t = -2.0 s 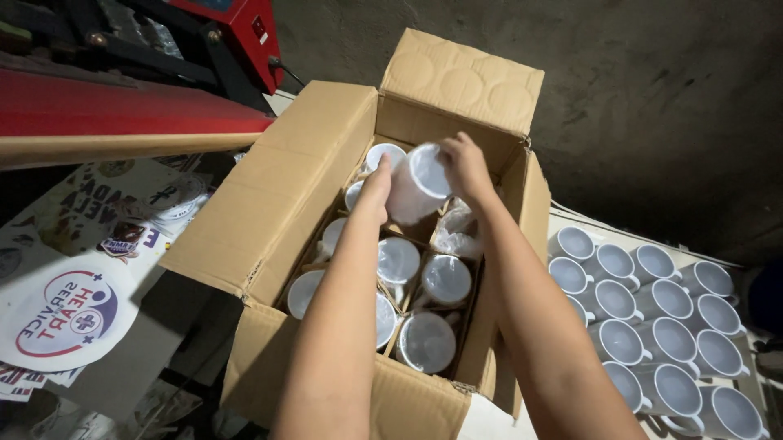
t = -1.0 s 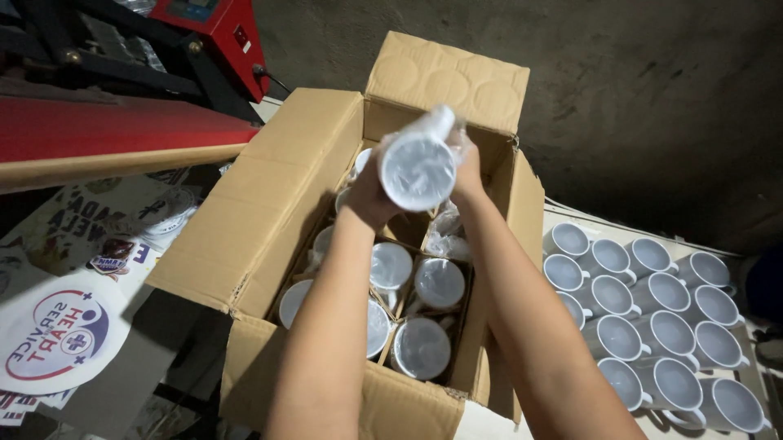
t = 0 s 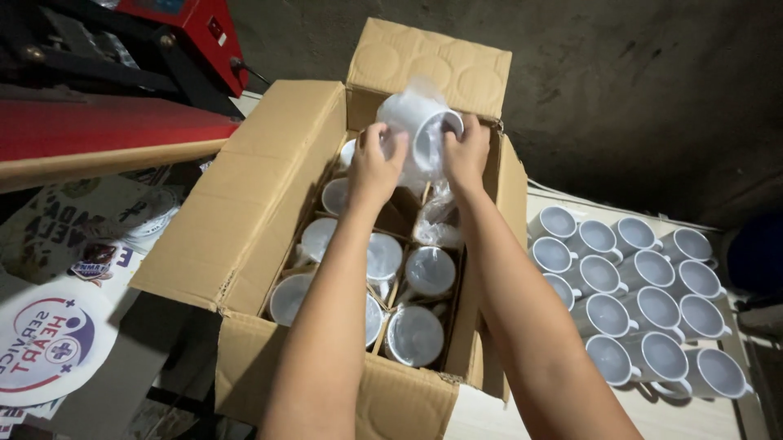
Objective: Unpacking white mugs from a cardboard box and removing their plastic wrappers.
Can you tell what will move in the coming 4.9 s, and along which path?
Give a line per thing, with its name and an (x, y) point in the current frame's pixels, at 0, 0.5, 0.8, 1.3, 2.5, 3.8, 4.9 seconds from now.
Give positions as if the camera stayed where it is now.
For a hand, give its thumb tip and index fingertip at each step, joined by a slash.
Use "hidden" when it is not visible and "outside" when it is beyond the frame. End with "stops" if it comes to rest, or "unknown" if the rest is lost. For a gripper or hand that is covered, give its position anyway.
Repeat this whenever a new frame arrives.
white ceramic mug: (418, 131) (451, 110) (406, 158) (438, 168) (530, 357) (562, 364) (562, 364)
clear plastic wrapper: (407, 125) (418, 189) (385, 205) (389, 217) (372, 233) stops
left hand: (392, 141)/(386, 123) (389, 206)/(388, 207) (404, 226)/(399, 206) (399, 199)/(393, 192) (509, 341)/(508, 343) (600, 331)/(586, 322) (320, 198)/(321, 203)
right hand: (449, 132)/(455, 123) (479, 131)/(487, 120) (438, 154)/(449, 138) (475, 170)/(483, 156) (551, 351)/(563, 337) (574, 328)/(578, 322) (334, 195)/(337, 189)

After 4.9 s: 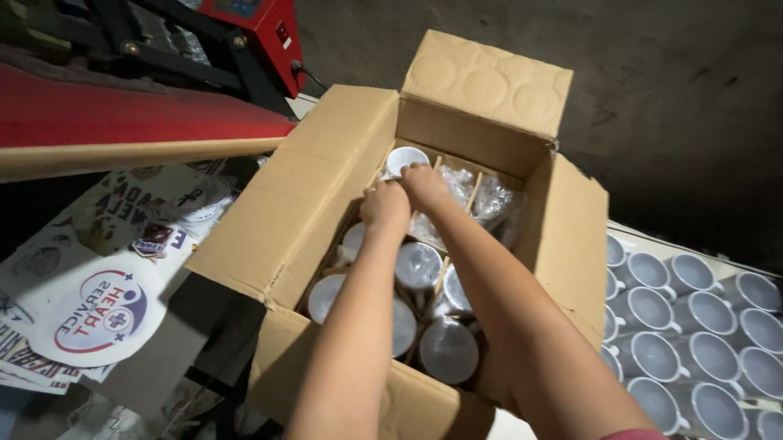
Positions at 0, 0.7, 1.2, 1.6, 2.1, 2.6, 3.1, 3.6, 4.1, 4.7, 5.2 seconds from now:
white ceramic mug: (406, 163) (407, 166) (401, 164) (401, 165) (391, 172) (399, 188) (419, 177) (411, 162) (484, 125) (427, 164) (443, 144)
clear plastic wrapper: (405, 165) (407, 167) (397, 165) (393, 161) (382, 164) (392, 198) (415, 162) (391, 170) (431, 178) (396, 199) (418, 174)
left hand: (394, 183)/(392, 189) (405, 231)/(403, 225) (387, 174)/(382, 174) (358, 157)/(393, 173) (346, 151)/(386, 145) (378, 175)/(396, 163) (392, 146)/(412, 151) (341, 158)/(362, 149) (414, 184)/(421, 172) (412, 185)/(404, 182) (416, 102)/(424, 126)
right hand: (403, 184)/(406, 178) (392, 180)/(396, 176) (398, 150)/(400, 148) (407, 116)/(402, 127) (415, 168)/(409, 142) (420, 211)/(419, 153) (455, 155)/(431, 155) (441, 181)/(431, 140) (493, 157)/(483, 152) (464, 170)/(452, 190) (480, 172)/(459, 182)

